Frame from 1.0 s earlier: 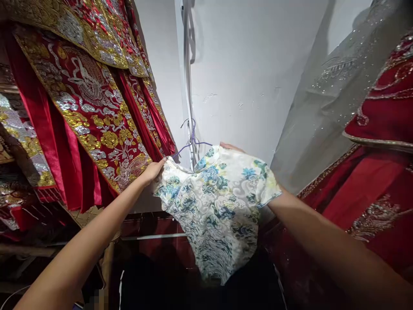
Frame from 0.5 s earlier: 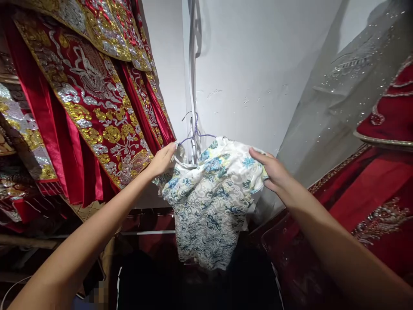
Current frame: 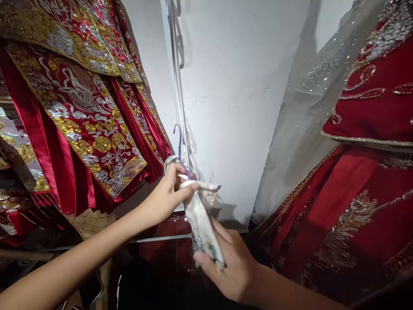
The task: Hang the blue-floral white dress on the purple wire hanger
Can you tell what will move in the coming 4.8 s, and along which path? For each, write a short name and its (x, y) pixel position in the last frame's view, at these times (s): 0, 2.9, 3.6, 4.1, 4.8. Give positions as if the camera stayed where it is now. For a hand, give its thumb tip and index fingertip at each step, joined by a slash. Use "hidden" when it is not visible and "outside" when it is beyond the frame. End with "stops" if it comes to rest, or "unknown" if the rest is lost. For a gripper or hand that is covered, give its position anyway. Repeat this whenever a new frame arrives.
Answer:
blue-floral white dress: (201, 217) (184, 200) (177, 201) (184, 201) (194, 255)
purple wire hanger: (181, 157) (179, 147) stops
left hand: (196, 185)/(188, 177) (190, 227)/(192, 231) (181, 161)/(180, 163) (136, 200)/(138, 201) (190, 215)/(199, 212)
right hand: (198, 256)/(188, 226) (185, 169)/(186, 173) (182, 166)/(183, 174) (186, 215)/(185, 226) (192, 230)/(187, 224)

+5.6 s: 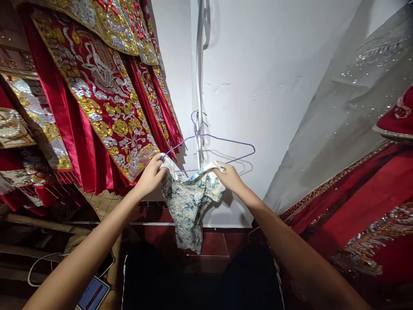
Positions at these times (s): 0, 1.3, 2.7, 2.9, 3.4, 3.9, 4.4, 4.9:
blue-floral white dress: (189, 200) (204, 199) (197, 192) (198, 192) (190, 193) (196, 200) (210, 193) (202, 197)
purple wire hanger: (203, 148) (194, 136) (207, 140) (199, 147) (199, 140) stops
left hand: (167, 166)/(166, 171) (170, 145)/(171, 145) (175, 185)/(178, 184) (175, 193)/(176, 189) (190, 212)/(189, 203) (177, 213)/(164, 204) (205, 222)/(208, 219) (200, 199)/(201, 198)
right hand: (214, 169)/(211, 171) (262, 154)/(241, 154) (221, 162)/(232, 138) (216, 169)/(217, 147) (205, 209)/(201, 216) (209, 215)/(214, 228) (208, 222)/(210, 221) (202, 229)/(210, 235)

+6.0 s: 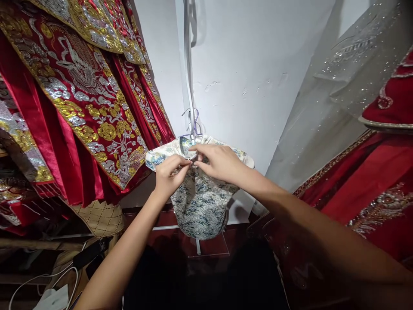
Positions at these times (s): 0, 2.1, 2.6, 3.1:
blue-floral white dress: (200, 189) (198, 230) (204, 218) (191, 205)
purple wire hanger: (193, 137) (193, 137) (193, 137) (194, 148)
left hand: (189, 166)/(190, 167) (222, 230)/(237, 224) (194, 218)/(187, 225) (151, 173)/(148, 174)
right hand: (199, 160)/(194, 159) (194, 183)/(192, 193) (216, 165)/(206, 160) (219, 169)/(210, 166)

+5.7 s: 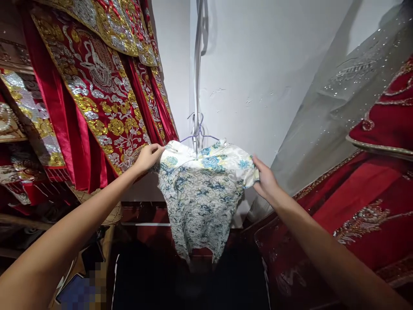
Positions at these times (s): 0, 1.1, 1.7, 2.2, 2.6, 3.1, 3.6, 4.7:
blue-floral white dress: (202, 196) (188, 216) (191, 203) (194, 190) (198, 194) (202, 188) (193, 192) (199, 192)
purple wire hanger: (199, 139) (180, 163) (186, 145) (196, 142) (195, 152) stops
left hand: (165, 147)/(163, 154) (177, 154)/(177, 158) (186, 129)/(182, 137) (196, 125)/(191, 132) (195, 136)/(189, 144) (187, 174)/(191, 165) (191, 220)/(194, 216) (196, 225)/(199, 229)

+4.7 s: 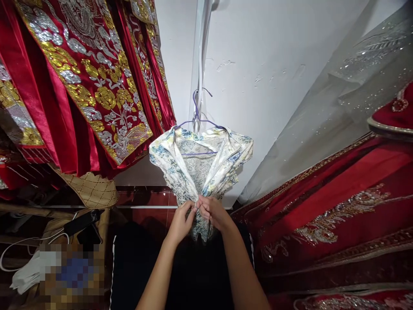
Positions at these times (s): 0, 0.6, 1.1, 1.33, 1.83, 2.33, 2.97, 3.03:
blue-floral white dress: (200, 177) (192, 178) (195, 179) (188, 172) (197, 187) (194, 215) (184, 195) (181, 194)
left hand: (196, 209)/(200, 212) (192, 210)/(193, 213) (194, 136)/(196, 137) (134, 133)/(138, 136) (170, 168)/(170, 170) (204, 191)/(211, 176) (165, 185)/(165, 186) (164, 185)/(162, 187)
right hand: (199, 194)/(198, 207) (191, 135)/(187, 145) (197, 145)/(194, 160) (189, 169)/(190, 183) (196, 184)/(195, 197) (195, 170)/(186, 183) (208, 146)/(203, 134) (205, 148)/(200, 137)

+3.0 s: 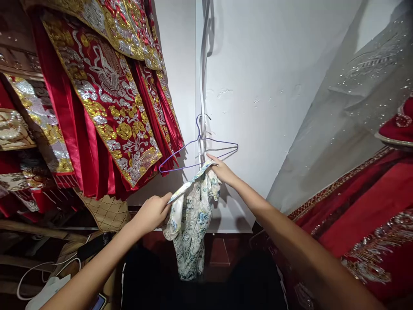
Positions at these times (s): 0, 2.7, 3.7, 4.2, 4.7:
blue-floral white dress: (191, 215) (197, 207) (203, 201) (209, 198) (213, 196)
purple wire hanger: (199, 152) (217, 157) (205, 152) stops
left hand: (173, 205)/(172, 208) (168, 180)/(180, 181) (201, 229)/(196, 215) (205, 227)/(201, 218) (207, 226)/(211, 229)
right hand: (212, 166)/(206, 156) (227, 179)/(241, 153) (213, 213)/(213, 219) (209, 225)/(214, 234) (215, 202)/(211, 210)

